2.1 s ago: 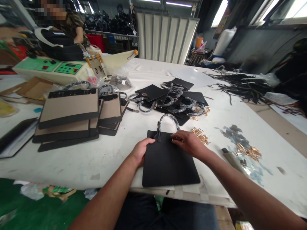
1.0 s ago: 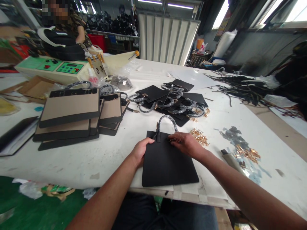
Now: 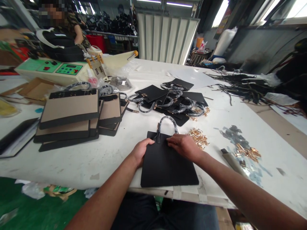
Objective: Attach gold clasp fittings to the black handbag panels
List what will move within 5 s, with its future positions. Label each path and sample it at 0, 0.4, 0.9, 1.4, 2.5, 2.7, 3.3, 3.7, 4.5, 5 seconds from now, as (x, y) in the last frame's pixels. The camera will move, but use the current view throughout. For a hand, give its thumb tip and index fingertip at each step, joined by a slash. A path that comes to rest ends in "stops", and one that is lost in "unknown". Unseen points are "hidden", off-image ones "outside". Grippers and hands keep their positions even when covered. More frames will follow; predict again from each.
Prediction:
black handbag panel with handle: (168, 160) (168, 160) (169, 160) (164, 159) (166, 158) (166, 156) (164, 158) (166, 159) (165, 164) (165, 166)
gold clasp fitting: hidden hidden hidden hidden hidden (231, 144) (200, 149) (190, 144) (149, 146) (149, 148)
left hand: (153, 143)/(159, 145) (154, 143)/(158, 145) (154, 143)/(158, 146) (153, 142)/(156, 143) (153, 140)/(148, 139) (147, 136)/(143, 132) (142, 139)/(138, 131) (143, 142)/(143, 139) (144, 145)/(144, 140) (143, 145)/(145, 141)
right hand: (170, 144)/(167, 143) (170, 144)/(168, 143) (168, 142)/(166, 143) (170, 144)/(168, 134) (248, 148)/(245, 147) (232, 145)/(230, 144) (203, 150)/(201, 148) (192, 145)/(190, 144) (151, 149)/(148, 145) (150, 151)/(147, 149)

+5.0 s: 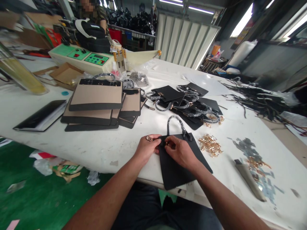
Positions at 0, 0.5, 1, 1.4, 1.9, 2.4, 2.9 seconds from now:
black handbag panel with handle: (182, 163) (183, 162) (179, 162) (173, 164) (188, 170) (177, 166) (179, 167)
gold clasp fitting: (166, 144) (165, 144) (166, 142) (160, 145) (161, 146) (162, 147) (163, 148)
gold clasp fitting: hidden hidden hidden hidden hidden (201, 141) (197, 147)
left hand: (162, 140)/(162, 137) (161, 141)/(163, 137) (163, 138)/(161, 134) (160, 139)/(156, 136) (186, 144)/(189, 141) (189, 145)/(188, 144) (199, 140)/(194, 138)
right hand: (168, 147)/(165, 144) (167, 146)/(165, 144) (174, 150)/(172, 143) (216, 154)/(218, 148) (205, 146)/(205, 147) (202, 146)/(197, 144) (198, 150)/(197, 147)

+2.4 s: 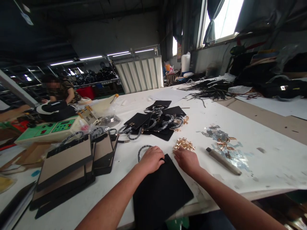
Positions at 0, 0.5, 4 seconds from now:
gold clasp fitting: (175, 151) (169, 161) hidden
left hand: (165, 162)/(164, 161) (168, 153)/(167, 152) unknown
right hand: (177, 156)/(174, 155) (170, 163)/(170, 160) (201, 156)/(199, 150)

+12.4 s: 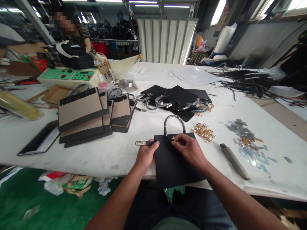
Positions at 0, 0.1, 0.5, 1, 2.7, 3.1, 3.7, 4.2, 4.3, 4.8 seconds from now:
black handbag panel with handle: (177, 160) (176, 159) (177, 159) (178, 159) (171, 150) (173, 152) (176, 155) (178, 158) (176, 157) (177, 155)
gold clasp fitting: (173, 139) (166, 143) (165, 145) (162, 143) (159, 137) hidden hidden hidden hidden hidden
gold clasp fitting: hidden hidden hidden hidden hidden (240, 137) (203, 137) (195, 135) (193, 135) (187, 134)
left hand: (159, 142)/(160, 143) (158, 142)/(159, 143) (157, 143)/(158, 144) (157, 143)/(159, 144) (157, 136)/(154, 142) unknown
right hand: (172, 142)/(174, 143) (168, 144)/(170, 145) (167, 146)/(164, 143) (163, 145)/(164, 144) (246, 141)/(242, 141) (240, 138)/(238, 137) (208, 137)/(202, 136) (182, 141)/(178, 138) (182, 137)/(177, 134) (187, 132)/(185, 131)

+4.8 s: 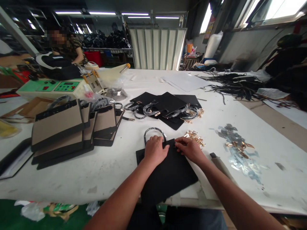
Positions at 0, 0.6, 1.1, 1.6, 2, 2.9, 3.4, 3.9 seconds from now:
black handbag panel with handle: (166, 171) (165, 174) (165, 182) (167, 188) (168, 188) (151, 168) (154, 162) (150, 169)
gold clasp fitting: (176, 146) (174, 144) (175, 150) (176, 152) (177, 152) (162, 144) (165, 142) (163, 145)
left hand: (168, 145)/(164, 142) (169, 143)/(164, 147) (170, 148)/(165, 154) (173, 153)/(169, 157) (174, 152)/(169, 158) (159, 139)/(155, 139) (164, 149)/(162, 145) (166, 161)/(166, 164)
right hand: (175, 144)/(174, 143) (176, 143)/(173, 145) (177, 152)/(175, 152) (180, 158)/(175, 153) (182, 158)/(176, 157) (199, 148)/(197, 144) (211, 140)/(210, 136) (205, 144)/(201, 138)

